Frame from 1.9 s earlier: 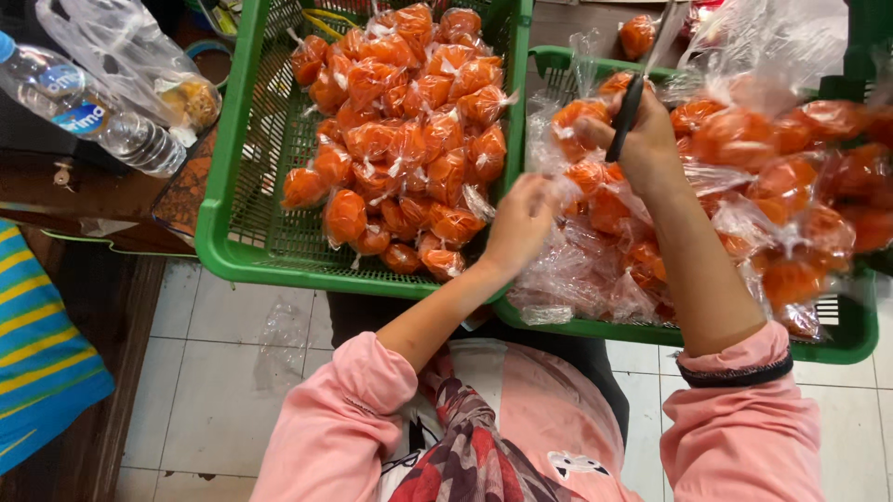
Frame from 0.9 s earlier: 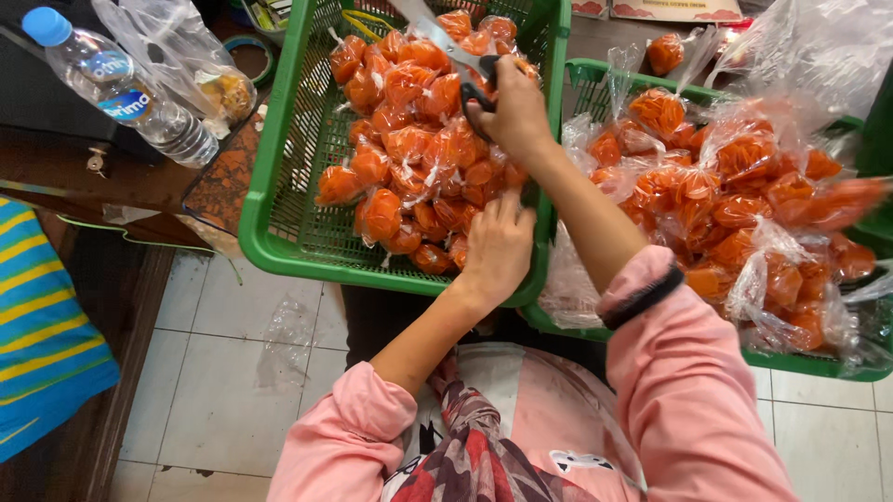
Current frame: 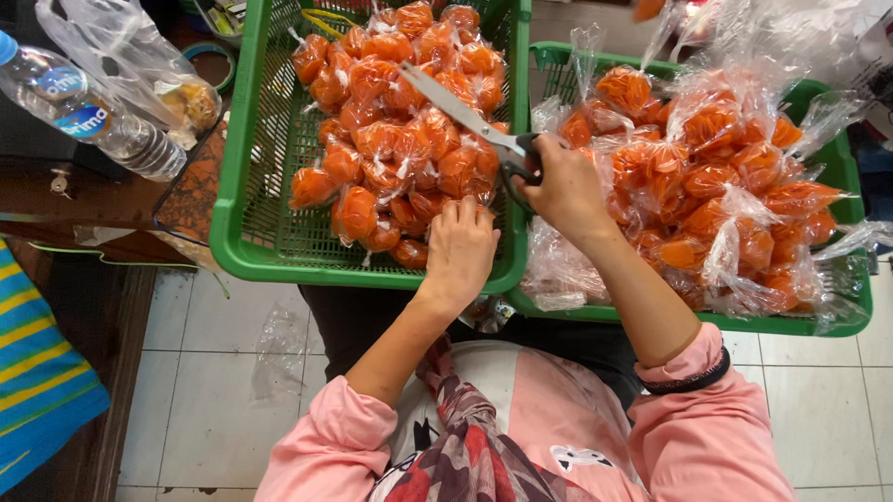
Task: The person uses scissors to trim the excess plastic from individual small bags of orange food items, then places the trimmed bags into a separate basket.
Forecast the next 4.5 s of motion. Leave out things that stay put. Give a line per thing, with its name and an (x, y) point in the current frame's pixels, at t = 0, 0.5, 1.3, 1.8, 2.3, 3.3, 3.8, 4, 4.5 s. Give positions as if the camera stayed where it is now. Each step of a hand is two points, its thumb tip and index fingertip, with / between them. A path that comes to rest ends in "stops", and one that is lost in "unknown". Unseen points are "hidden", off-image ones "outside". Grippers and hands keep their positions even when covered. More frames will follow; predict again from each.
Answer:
black-handled scissors: (494, 137) (641, 94) (639, 140) (627, 184) (623, 155) (612, 152) (609, 151) (621, 128) (635, 114)
small bag of orange food: hidden hidden (574, 146) (575, 133) (588, 126) (596, 137) (592, 145) (602, 130) (604, 118)
left hand: (493, 238)/(482, 221) (529, 211)/(520, 206) (555, 116)/(559, 122) (543, 91)/(565, 88) (552, 85)/(573, 83) (573, 103)/(584, 122) (569, 105)/(577, 128) (585, 112)/(591, 136) (574, 114)/(581, 141)
right hand: (514, 182)/(532, 164) (639, 153)/(662, 135) (640, 195)/(621, 206) (693, 200)/(641, 258) (701, 158)/(627, 232) (697, 140)/(618, 223) (690, 137)/(622, 216) (693, 136)/(604, 203) (590, 181)/(621, 152)

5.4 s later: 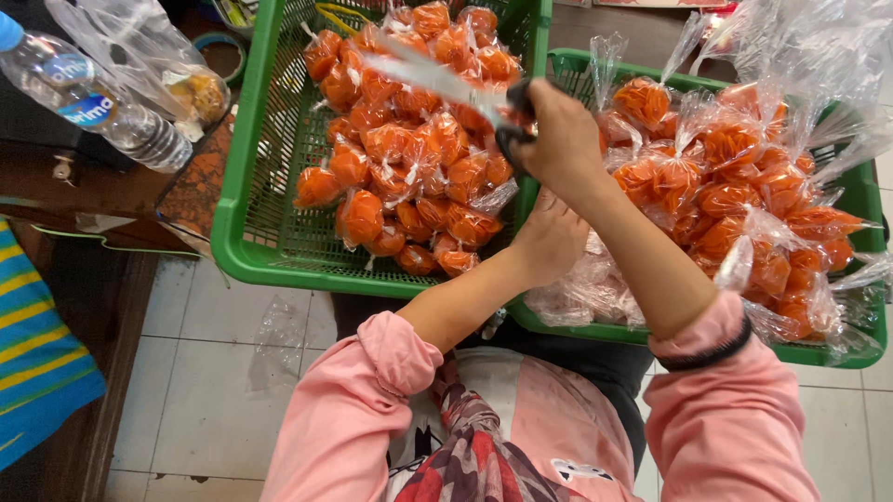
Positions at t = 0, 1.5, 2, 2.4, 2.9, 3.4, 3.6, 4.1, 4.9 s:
black-handled scissors: (481, 103) (629, 74) (686, 114) (673, 180) (643, 216) (637, 152) (628, 135) (624, 128) (616, 131)
small bag of orange food: hidden (612, 105) (628, 146) (563, 183) (581, 148) (597, 142) (602, 143) (600, 134) (594, 119)
left hand: (578, 232)/(587, 210) (611, 206)/(606, 203) (603, 168)/(603, 182) (558, 130)/(562, 147) (551, 103)/(552, 118) (564, 83)/(567, 90) (565, 81)/(569, 89) (566, 87)/(571, 90) (557, 97)/(563, 101)
right hand: (514, 141)/(521, 116) (615, 113)/(644, 109) (646, 151)/(654, 153) (675, 223)/(656, 247) (716, 228)/(641, 284) (728, 143)/(639, 224) (711, 123)/(632, 210) (713, 111)/(635, 201) (702, 115)/(633, 201)

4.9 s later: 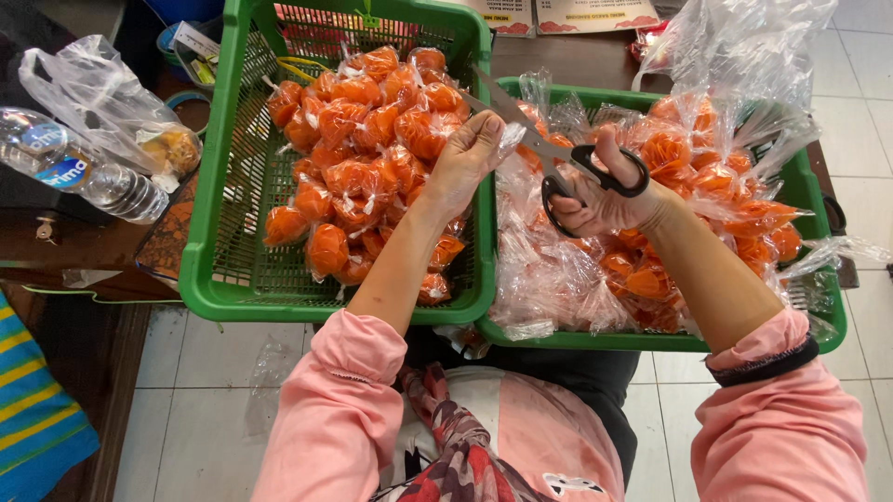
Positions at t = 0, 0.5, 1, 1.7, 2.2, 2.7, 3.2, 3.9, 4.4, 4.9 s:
black-handled scissors: (544, 149) (636, 84) (590, 118) (417, 125) (410, 117) (537, 84) (539, 94) (581, 150) (559, 182) (540, 165)
small bag of orange food: (532, 139) (543, 137) (550, 123) (440, 132) hidden hidden hidden hidden hidden hidden
small bag of orange food: hidden hidden hidden hidden hidden (539, 163) (524, 145) (528, 153) (515, 152) (521, 166)
left hand: (495, 123)/(502, 125) (500, 115)/(509, 126) (523, 161)/(530, 168) (541, 223)/(550, 214) (530, 220)/(538, 222) (550, 207)/(540, 202) (536, 164)/(524, 128) (488, 109)/(504, 112) (486, 109)/(506, 107) (505, 121)/(520, 130)
right hand: (616, 128)/(570, 211) (572, 137)/(587, 131) (544, 137)/(572, 121) (446, 167)/(455, 137) (431, 157)/(446, 130) (536, 124)/(555, 116) (534, 147)/(545, 131) (612, 200)/(571, 213) (613, 181)/(564, 247) (596, 152)/(550, 229)

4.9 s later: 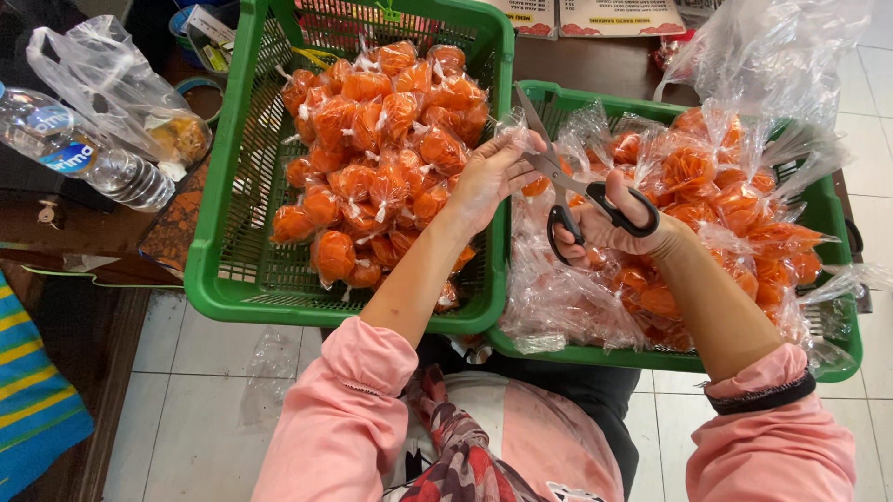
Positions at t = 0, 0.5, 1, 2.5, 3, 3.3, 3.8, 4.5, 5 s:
black-handled scissors: (560, 179) (559, 180) (555, 180) (460, 124) (534, 87) (566, 131) (561, 131) (606, 214) (573, 195)
small bag of orange food: (540, 179) (540, 185) (538, 190) (470, 146) (475, 147) (475, 147) (475, 147) hidden hidden
small bag of orange food: hidden hidden hidden hidden (559, 171) (559, 171) (551, 187) (537, 169) (545, 176)
left hand: (526, 131)/(541, 140) (528, 136)/(544, 153) (535, 141)/(546, 160) (562, 236)/(564, 230) (606, 254)/(566, 233) (579, 235)/(570, 229) (567, 192)/(568, 178) (507, 126)/(524, 125) (524, 135)/(542, 136)
right hand: (621, 170)/(565, 245) (617, 173)/(570, 246) (612, 176)/(557, 244) (483, 174)/(492, 148) (545, 132)/(567, 111) (583, 176)/(595, 154) (560, 184)/(580, 166) (670, 220)/(605, 282) (643, 191)/(574, 264)

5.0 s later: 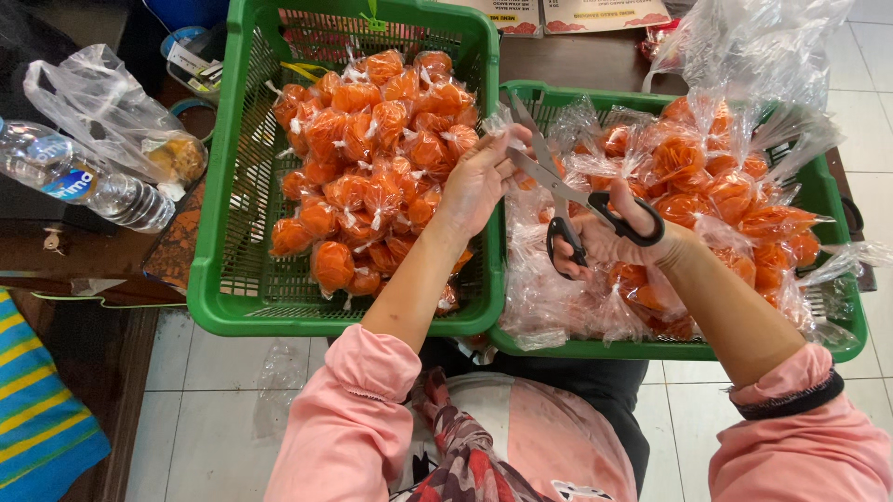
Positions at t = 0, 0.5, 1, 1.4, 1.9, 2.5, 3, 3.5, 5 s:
black-handled scissors: (558, 188) (552, 173) (551, 174) (557, 166) (612, 117) (511, 97) (476, 73) (537, 129) (585, 222)
small bag of orange food: (532, 172) (533, 172) (534, 172) (544, 172) (566, 158) (490, 111) (464, 148) (464, 148) hidden
small bag of orange food: hidden hidden hidden hidden hidden hidden (543, 165) (550, 165) (515, 161)
left hand: (507, 133)/(525, 132) (517, 136)/(537, 140) (522, 139)/(531, 147) (524, 143)/(526, 159) (517, 140)/(528, 164) (552, 227)/(560, 214) (555, 219)/(564, 215) (559, 236)/(563, 235) (475, 128)/(484, 138)
right hand: (626, 180)/(565, 257) (619, 156)/(569, 239) (623, 159)/(567, 239) (628, 154)/(569, 232) (559, 193)/(579, 171) (474, 132)/(502, 104) (483, 120)/(487, 95) (551, 167)/(570, 149) (631, 234)/(594, 286)

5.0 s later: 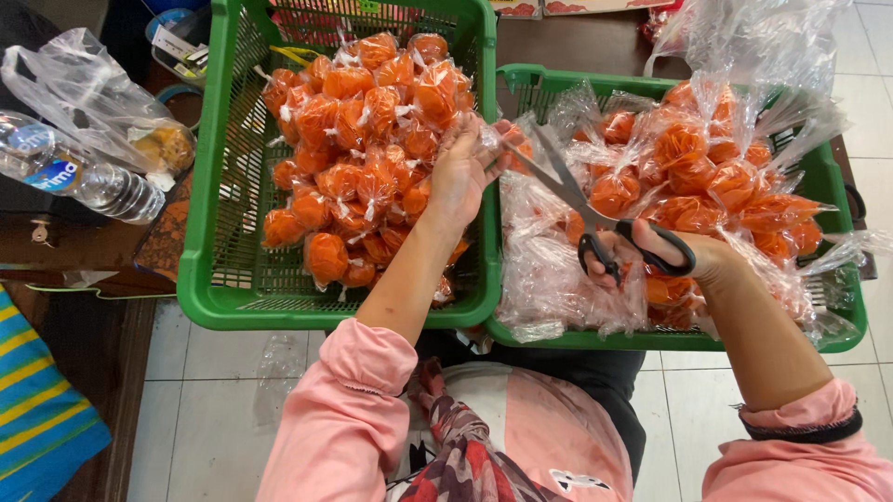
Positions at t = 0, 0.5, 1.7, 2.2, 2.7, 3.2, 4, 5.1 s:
black-handled scissors: (585, 211) (556, 185) (615, 81) (600, 90) (514, 98) (429, 83) (446, 118) (435, 80)
small bag of orange food: (513, 148) (517, 139) (543, 142) (552, 136) (485, 106) (446, 143) hidden hidden
left hand: (471, 114)/(481, 124) (484, 114)/(490, 125) (513, 128)/(516, 147) (505, 129)/(511, 138) (545, 208)/(551, 192) (567, 220)/(559, 210) (558, 224)/(548, 219) (462, 159)/(451, 116)
right hand: (631, 223)/(593, 276) (614, 177)/(556, 254) (667, 100)/(606, 169) (545, 163)/(558, 140) (476, 118)/(485, 104) (428, 117)/(445, 115) (463, 154)/(466, 132) (436, 127)/(453, 124)

